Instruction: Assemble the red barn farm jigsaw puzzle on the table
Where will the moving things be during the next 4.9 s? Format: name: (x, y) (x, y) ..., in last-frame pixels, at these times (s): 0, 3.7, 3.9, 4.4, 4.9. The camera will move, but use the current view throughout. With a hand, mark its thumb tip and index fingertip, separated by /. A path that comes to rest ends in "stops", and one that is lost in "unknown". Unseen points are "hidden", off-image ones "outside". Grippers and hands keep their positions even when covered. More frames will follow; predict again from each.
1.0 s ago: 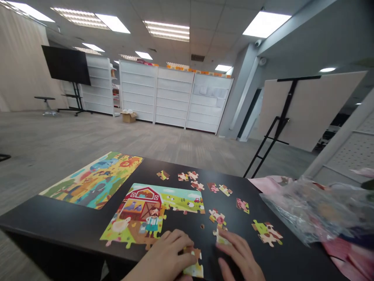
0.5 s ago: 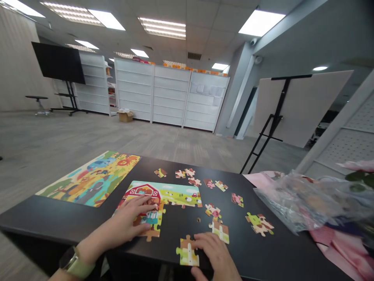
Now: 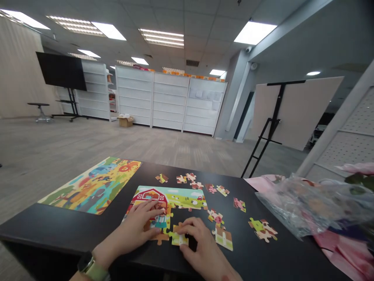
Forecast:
green and brown puzzle piece with white fence: (179, 236) (240, 255) stops
lime green puzzle piece with cream patch: (256, 226) (255, 233) (246, 232) (164, 249) (164, 249)
left hand: (157, 231)/(165, 212) (141, 232)/(150, 217) (145, 234)/(153, 215) (148, 232)/(160, 222) (149, 240)/(162, 220)
right hand: (188, 248)/(176, 237) (263, 244)/(258, 226) (254, 244)/(250, 232) (180, 259)/(165, 251) (179, 256)/(164, 256)

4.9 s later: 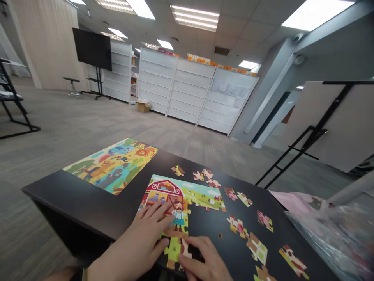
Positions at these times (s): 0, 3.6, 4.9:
lime green puzzle piece with cream patch: (177, 250) (225, 232) (225, 232)
brown puzzle piece with green stripe: (178, 171) (168, 176) (160, 223)
left hand: (164, 237)/(178, 217) (169, 174)/(170, 168) (154, 257)/(159, 226)

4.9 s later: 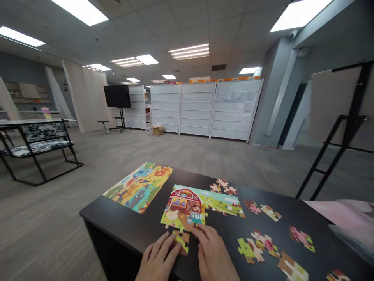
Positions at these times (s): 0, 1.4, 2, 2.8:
brown puzzle piece with green stripe: (181, 242) (179, 245) (176, 248) (178, 254)
left hand: (179, 279)/(181, 245) (167, 248)/(173, 234) (174, 264)/(175, 236) (170, 264)/(176, 240)
right hand: (204, 248)/(190, 230) (194, 267)/(180, 252) (184, 265)/(181, 259) (191, 276)/(179, 271)

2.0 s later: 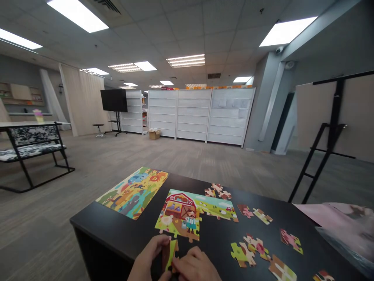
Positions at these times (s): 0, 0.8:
right hand: (177, 272)/(174, 266) outside/(173, 278)

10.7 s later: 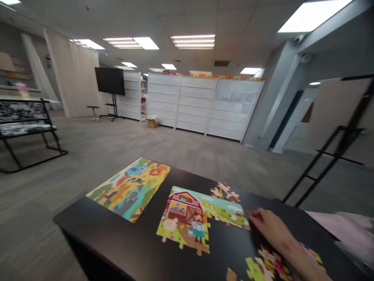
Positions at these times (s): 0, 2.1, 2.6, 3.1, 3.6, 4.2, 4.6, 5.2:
brown and pink puzzle piece: (252, 215) hidden outside outside stops
pink pig puzzle piece with green edge: (314, 257) (314, 257) (313, 256) (308, 257) (322, 266) outside outside outside
partly assembled red barn puzzle: (192, 215) (192, 215) (192, 215) (195, 217) (207, 239) (203, 235) stops
right hand: (249, 215)/(251, 219) outside/(322, 251) (311, 257)/(299, 243) (303, 254)/(287, 237) (313, 262)/(307, 248) outside/(213, 266) outside/(210, 273) outside

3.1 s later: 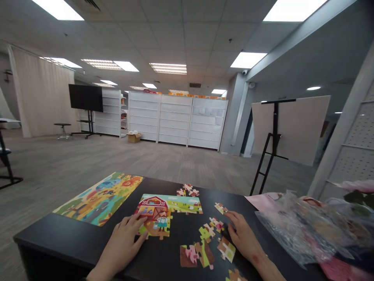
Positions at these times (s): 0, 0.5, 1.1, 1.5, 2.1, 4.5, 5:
pink pig puzzle piece with green edge: (231, 222) (234, 224) (156, 248) (156, 254) (161, 246) (163, 264) (164, 264)
partly assembled red barn puzzle: (159, 213) (164, 224) stops
left hand: (143, 230)/(146, 219) (146, 241)/(152, 241) (138, 244)/(148, 238) (143, 244)/(153, 231) (146, 244)/(153, 228) stops
right hand: (231, 222)/(225, 214) (232, 224)/(232, 217) (161, 247)/(164, 240) (162, 248)/(163, 248) (165, 245)/(168, 247) (171, 276)/(166, 273) (177, 275)/(167, 271)

